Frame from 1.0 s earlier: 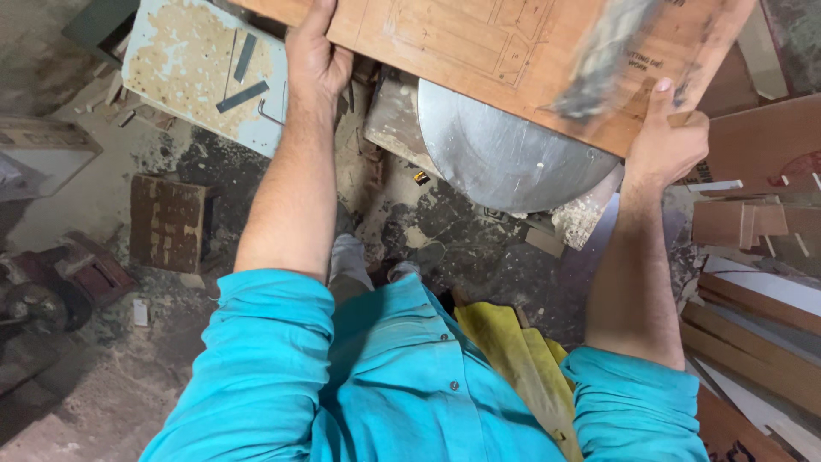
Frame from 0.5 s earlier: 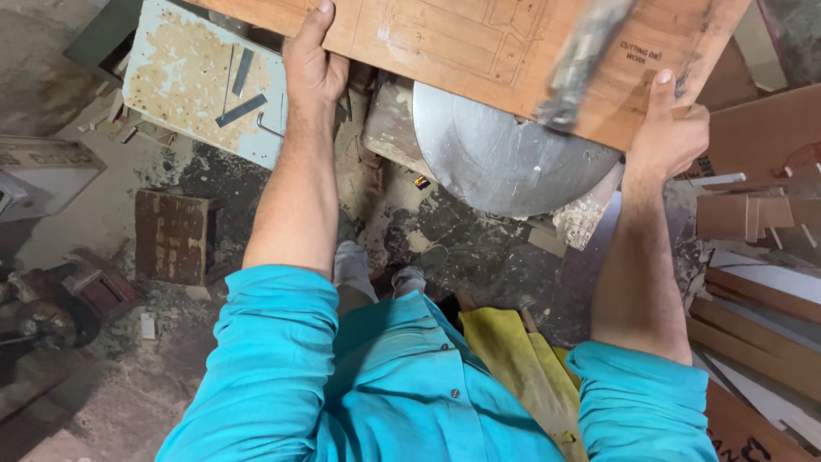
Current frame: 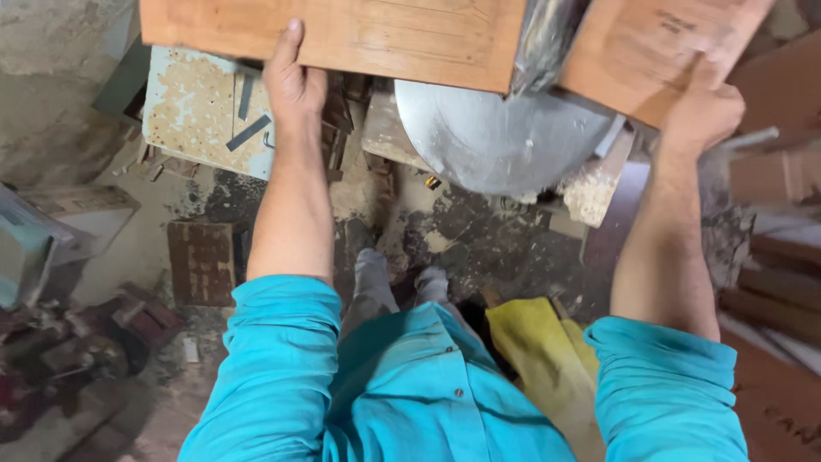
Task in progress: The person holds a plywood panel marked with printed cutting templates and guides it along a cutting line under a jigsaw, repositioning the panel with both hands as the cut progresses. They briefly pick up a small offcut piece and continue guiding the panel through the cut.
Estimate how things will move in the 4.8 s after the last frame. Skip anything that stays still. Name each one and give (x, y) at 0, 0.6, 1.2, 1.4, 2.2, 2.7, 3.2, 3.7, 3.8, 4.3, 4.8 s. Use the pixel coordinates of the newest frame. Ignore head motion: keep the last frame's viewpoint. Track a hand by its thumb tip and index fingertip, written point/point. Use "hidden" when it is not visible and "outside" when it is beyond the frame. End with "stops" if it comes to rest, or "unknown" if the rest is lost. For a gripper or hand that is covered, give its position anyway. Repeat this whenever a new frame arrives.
large plywood panel with printed templates: (340, 26) (324, 125) (333, 152) (341, 183) (496, 187) (502, 180) (504, 171) (505, 166) (506, 167) (509, 163) (494, 152)
small plywood offcut: (665, 41) (675, 262) (683, 216) stops
left hand: outside (279, 178)/(288, 154) (300, 214)/(302, 189) (304, 238)/(302, 215) (297, 228)/(320, 207) (360, 216)/(341, 212) (364, 207)/(333, 196) (367, 203)/(336, 192) (367, 203)/(336, 193) (370, 204)/(340, 194) (361, 196)/(333, 186)
right hand: (695, 37)/(681, 79) (676, 296)/(660, 287) (669, 264)/(663, 266) (567, 252)/(559, 241) (610, 268)/(630, 241) (589, 257)/(624, 236) (591, 245)/(616, 231) (594, 239)/(616, 227) (595, 239)/(618, 226) (602, 234)/(625, 222) (589, 246)/(615, 234)

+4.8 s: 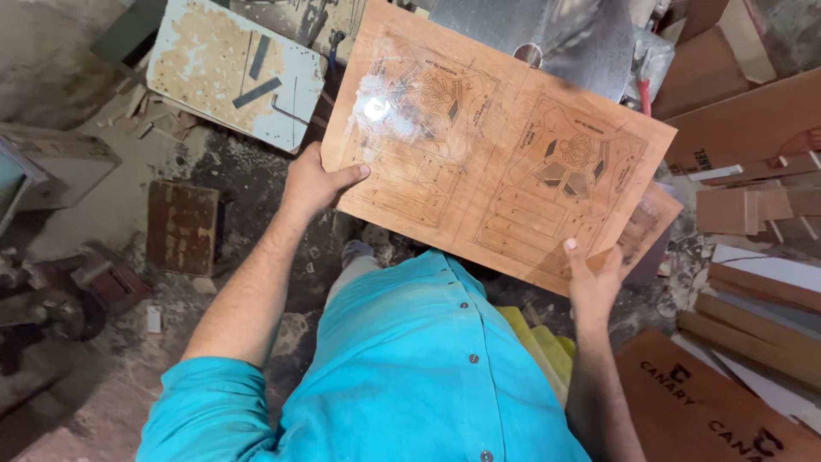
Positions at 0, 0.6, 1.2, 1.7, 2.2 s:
large plywood panel with printed templates: (495, 145) (499, 148) (511, 152) (513, 152) (514, 143)
left hand: (367, 169)/(340, 158) (367, 170)/(339, 160) (381, 181)/(351, 168) (383, 179)/(352, 168) (385, 170)/(353, 157)
right hand: (570, 243)/(595, 235) (575, 249)/(598, 241) (593, 241)/(613, 230) (592, 239)/(612, 230) (596, 235)/(616, 228)

